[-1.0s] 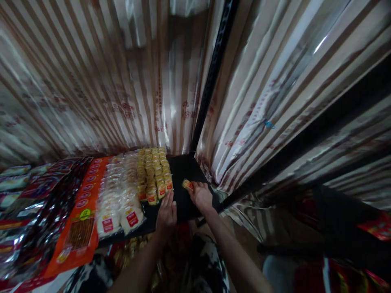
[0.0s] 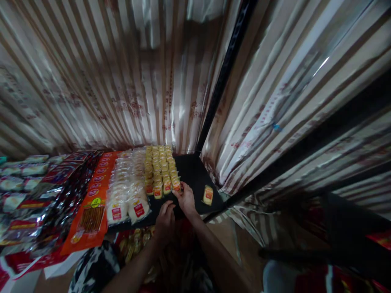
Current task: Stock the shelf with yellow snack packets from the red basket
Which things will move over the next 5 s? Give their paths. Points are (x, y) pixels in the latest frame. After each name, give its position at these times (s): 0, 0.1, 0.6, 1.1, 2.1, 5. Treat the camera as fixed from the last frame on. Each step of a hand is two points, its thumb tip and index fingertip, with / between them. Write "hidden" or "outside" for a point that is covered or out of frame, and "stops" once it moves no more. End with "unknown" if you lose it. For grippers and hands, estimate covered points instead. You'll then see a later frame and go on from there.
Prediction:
left hand: (171, 211)/(176, 205) (171, 211)/(177, 204) (174, 205)/(180, 195) (172, 206)/(178, 193) (173, 205)/(178, 193) (181, 204)/(180, 194)
right hand: (175, 191)/(179, 184) (176, 190)/(178, 183) (178, 188)/(178, 181) (183, 180)/(179, 179) (183, 165)/(176, 164) (181, 147)/(173, 149)

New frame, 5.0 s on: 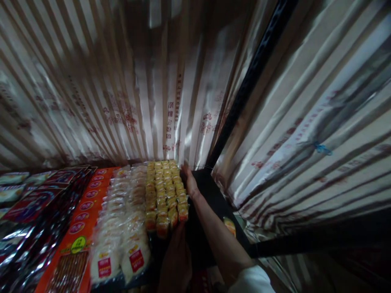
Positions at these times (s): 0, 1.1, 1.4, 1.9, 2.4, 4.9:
yellow snack packet with red label: (230, 227) (206, 254) (185, 278) (202, 229) (193, 170) (180, 168)
left hand: (192, 247)/(191, 230) outside outside/(174, 268) (199, 229)/(197, 217) (194, 188)/(193, 177) unknown
right hand: (189, 165)/(179, 166) (208, 271)/(208, 248) outside/(195, 264) (207, 241)/(203, 224) (193, 171)/(194, 169) outside

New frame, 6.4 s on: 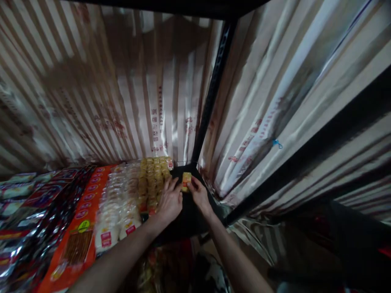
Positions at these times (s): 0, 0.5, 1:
yellow snack packet with red label: (186, 181) (174, 166) (172, 164)
left hand: (179, 193)/(184, 185) (170, 170)/(170, 165) (172, 167)/(173, 166)
right hand: (188, 183)/(188, 176) (175, 167)/(175, 163) (173, 168)/(171, 162)

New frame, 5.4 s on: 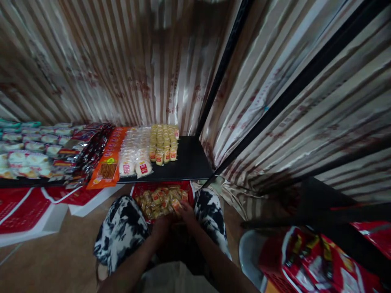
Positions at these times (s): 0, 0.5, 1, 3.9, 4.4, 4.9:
yellow snack packet with red label: hidden (177, 191) (182, 182) hidden hidden (178, 137)

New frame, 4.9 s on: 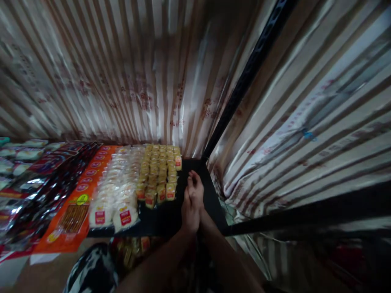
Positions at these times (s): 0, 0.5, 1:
left hand: (193, 200)/(189, 191) (160, 271)/(167, 260) (143, 250)/(146, 248)
right hand: (189, 178)/(190, 172) (162, 256)/(158, 248) (148, 250)/(144, 237)

